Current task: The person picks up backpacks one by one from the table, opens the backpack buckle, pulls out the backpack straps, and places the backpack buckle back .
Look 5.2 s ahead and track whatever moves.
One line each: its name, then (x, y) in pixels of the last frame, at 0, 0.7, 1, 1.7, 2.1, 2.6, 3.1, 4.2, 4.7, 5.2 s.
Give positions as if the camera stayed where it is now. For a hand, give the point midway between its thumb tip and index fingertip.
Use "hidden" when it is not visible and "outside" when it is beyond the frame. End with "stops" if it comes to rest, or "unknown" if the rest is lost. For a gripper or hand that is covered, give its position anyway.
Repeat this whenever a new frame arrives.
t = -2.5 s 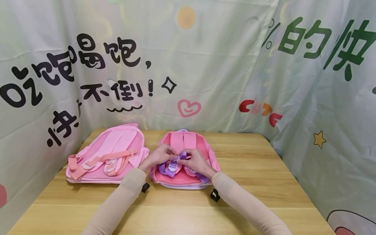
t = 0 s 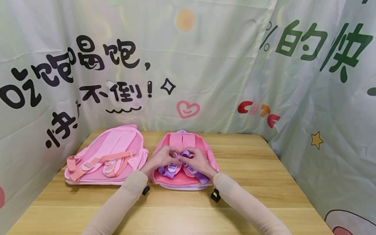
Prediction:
right hand: (182, 156) (186, 155) (191, 150) (204, 152) (204, 152) (191, 158) (184, 161) (186, 160) (188, 159) (189, 160)

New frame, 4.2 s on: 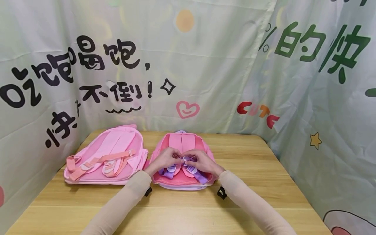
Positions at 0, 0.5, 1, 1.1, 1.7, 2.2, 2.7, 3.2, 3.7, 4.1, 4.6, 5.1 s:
right hand: (186, 160) (187, 159) (189, 160) (189, 160) (191, 159) (192, 159) (195, 158) (195, 158) (197, 157) (199, 156) (201, 155) (202, 156)

